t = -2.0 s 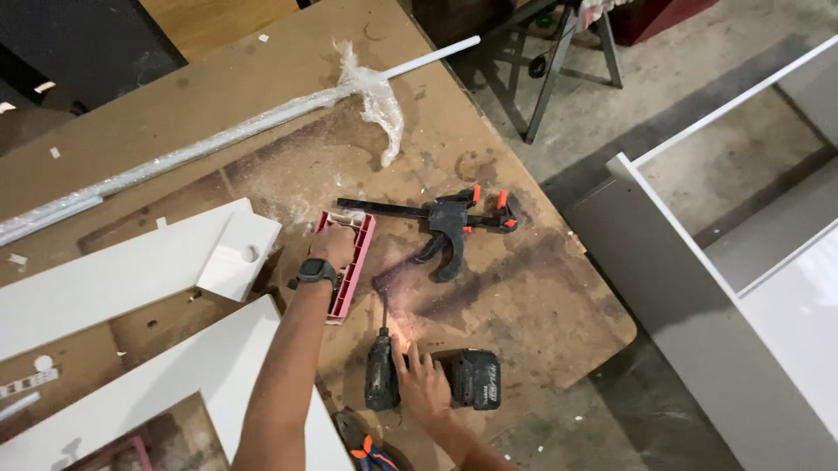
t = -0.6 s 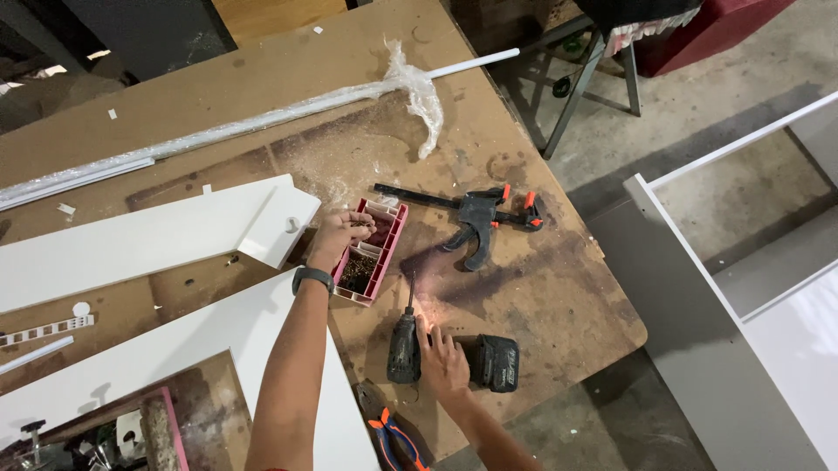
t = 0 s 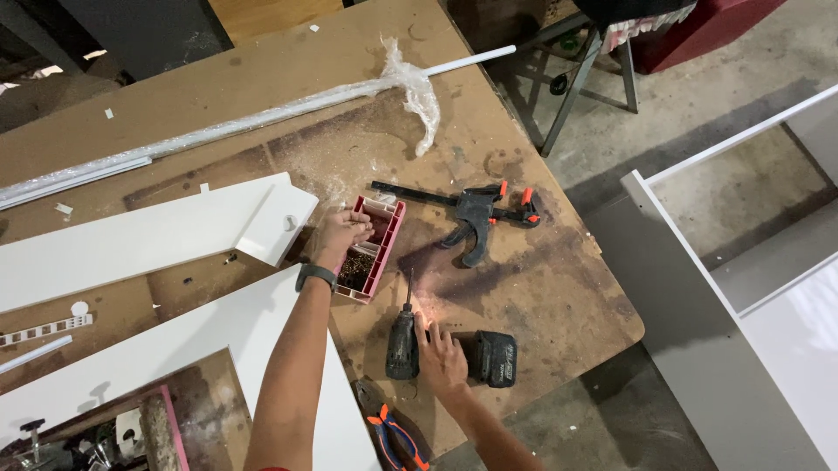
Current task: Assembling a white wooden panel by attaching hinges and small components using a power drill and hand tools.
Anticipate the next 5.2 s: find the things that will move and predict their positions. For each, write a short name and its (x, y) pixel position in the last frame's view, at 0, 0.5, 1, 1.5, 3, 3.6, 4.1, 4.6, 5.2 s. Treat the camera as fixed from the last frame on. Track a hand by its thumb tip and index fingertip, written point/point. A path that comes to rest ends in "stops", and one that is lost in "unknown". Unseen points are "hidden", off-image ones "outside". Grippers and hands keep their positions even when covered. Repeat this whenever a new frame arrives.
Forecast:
black cordless drill: (445, 355) (445, 355) (447, 355) (465, 376) outside outside outside outside outside
left hand: (364, 224)/(368, 218) (358, 222)/(362, 214) (326, 218)/(335, 215) (336, 302)/(353, 304) outside outside (356, 464)/(359, 459) outside (345, 470)/(354, 469)
right hand: (430, 345)/(421, 311) (431, 345)/(421, 312) (436, 350)/(422, 313) (446, 368)/(434, 322) outside outside outside outside outside

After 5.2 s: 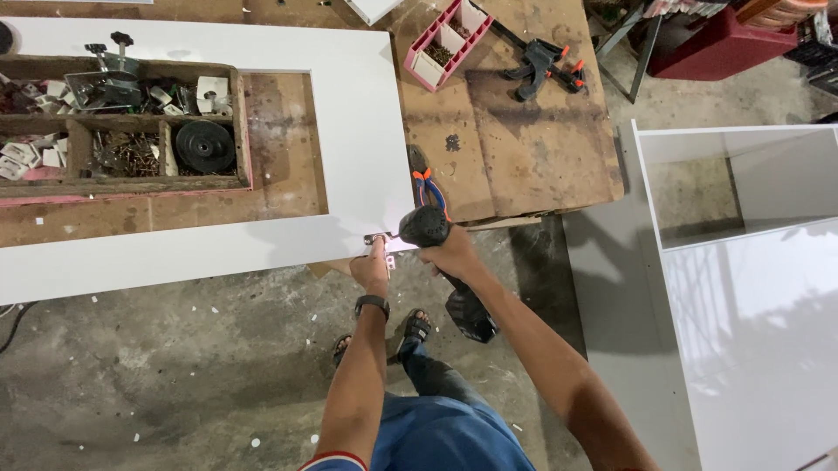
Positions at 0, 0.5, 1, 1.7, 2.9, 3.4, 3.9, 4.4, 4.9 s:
black cordless drill: (444, 262) (438, 249) (442, 247) (440, 247) (438, 244) (439, 240) (435, 242) (463, 246) (459, 336)
left hand: (378, 236)/(381, 245) (383, 241)/(390, 244) (394, 246)/(399, 256) (395, 247)/(399, 257) (396, 246)/(401, 259) (396, 245)/(400, 258) (392, 249)/(396, 263) (330, 295)/(336, 298) (366, 273)/(373, 270)
right hand: (423, 256)/(426, 250) (420, 248)/(429, 229) (423, 247)/(427, 238) (425, 250)/(429, 234) (423, 248)/(424, 234) (423, 247)/(421, 232) (424, 248)/(417, 227) (450, 263)/(443, 243) (447, 343)/(450, 324)

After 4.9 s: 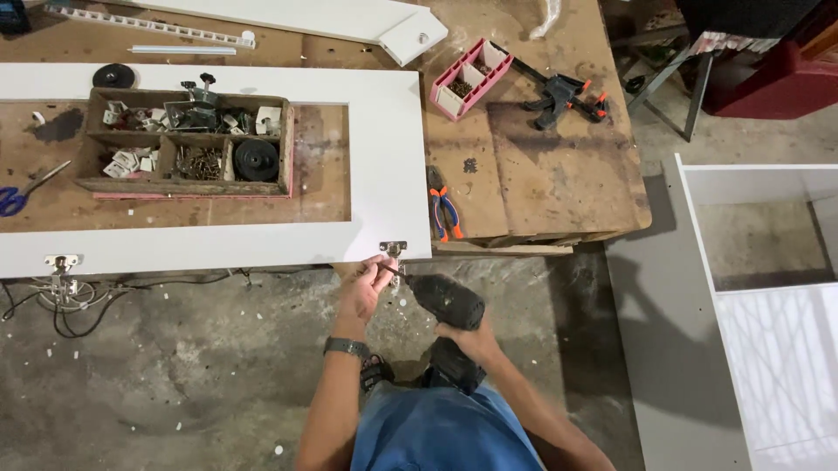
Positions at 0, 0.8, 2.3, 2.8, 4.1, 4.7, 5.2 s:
black cordless drill: (450, 324) (428, 332) (416, 251) (410, 240) (414, 235) (422, 232) (388, 272)
left hand: (373, 262)/(379, 260) (361, 264)/(370, 262) (386, 248)/(388, 249) (381, 251)/(381, 264) (352, 272)/(353, 277) (315, 285)/(317, 283) (254, 279)/(260, 277)
right hand: (438, 329)/(443, 313) (412, 336)/(418, 310) (400, 249)/(403, 238) (395, 242)/(399, 229) (395, 242)/(399, 232) (405, 242)/(407, 233) (379, 285)/(381, 267)

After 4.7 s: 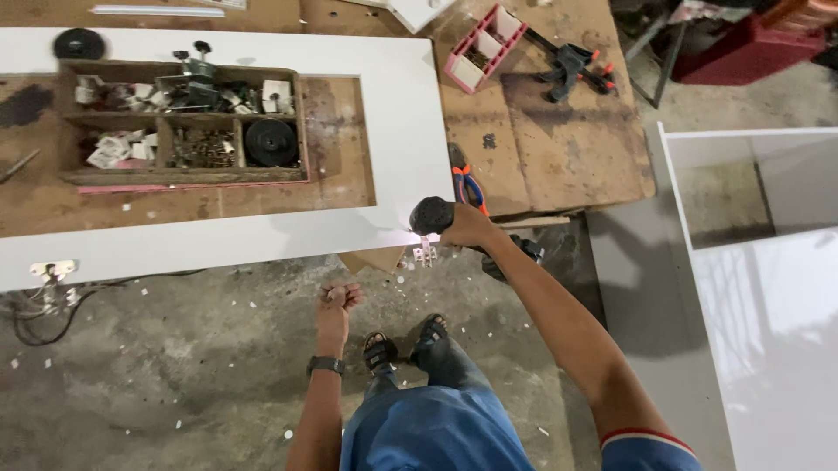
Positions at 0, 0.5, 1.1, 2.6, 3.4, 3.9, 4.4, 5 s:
black cordless drill: (461, 229) (435, 275) (256, 332) (117, 284) (84, 269) (80, 265) (95, 258) (96, 253)
left hand: (341, 287)/(343, 285) (282, 288)/(288, 285) (148, 283)/(158, 286) (87, 261)/(98, 287) (90, 265)/(101, 285) (86, 266)/(94, 284) (97, 264)/(107, 281) (95, 267)/(100, 285)
right hand: (445, 240)/(443, 230) (428, 290)/(425, 270) (241, 347)/(244, 329) (100, 290)/(107, 276) (59, 277)/(76, 270) (55, 274)/(71, 263) (75, 272)/(92, 260) (79, 271)/(91, 252)

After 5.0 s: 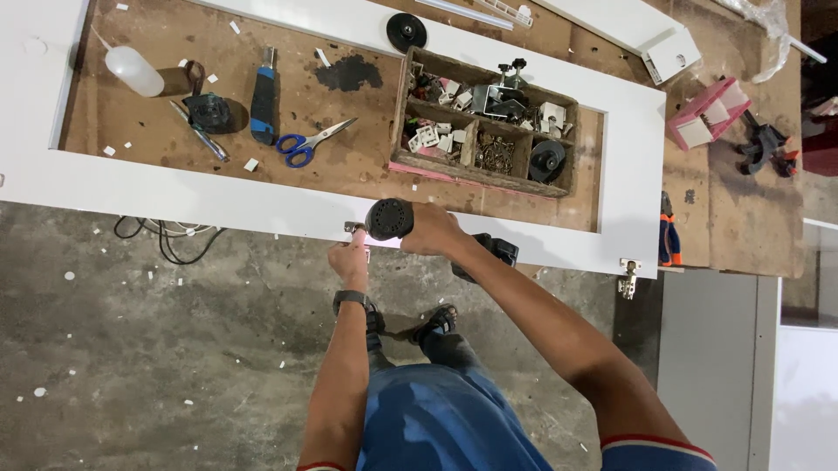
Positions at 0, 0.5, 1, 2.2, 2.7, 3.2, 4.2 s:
black cordless drill: (422, 233) (418, 233) (420, 232) (453, 222) (524, 301) (466, 338) (428, 291)
left hand: (360, 232)/(362, 250) (360, 234)/(363, 250) (360, 231)/(363, 243) (365, 235)/(366, 240) (350, 242)/(350, 245) (333, 279)/(334, 270) (361, 244)/(370, 232)
right hand: (411, 246)/(410, 229) (407, 246)/(398, 223) (408, 247)/(403, 226) (441, 244)/(426, 212) (506, 304)/(512, 273) (458, 347)/(483, 317) (411, 293)/(417, 269)

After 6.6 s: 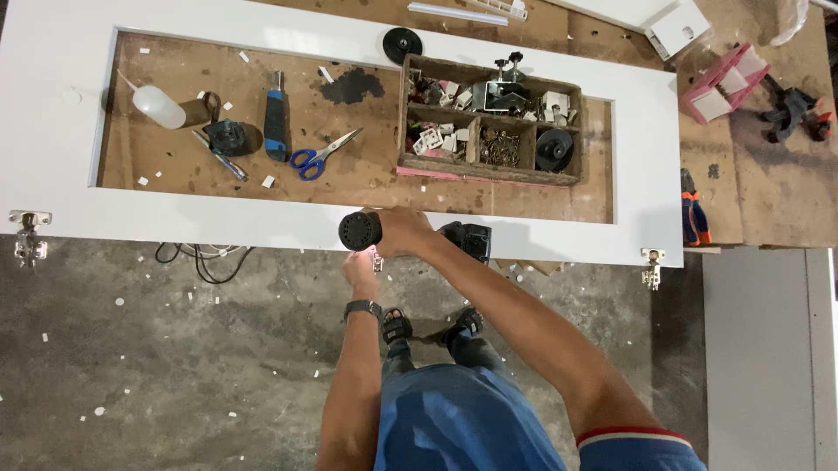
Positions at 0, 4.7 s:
left hand: (371, 247)/(370, 252) (714, 62)/(711, 76)

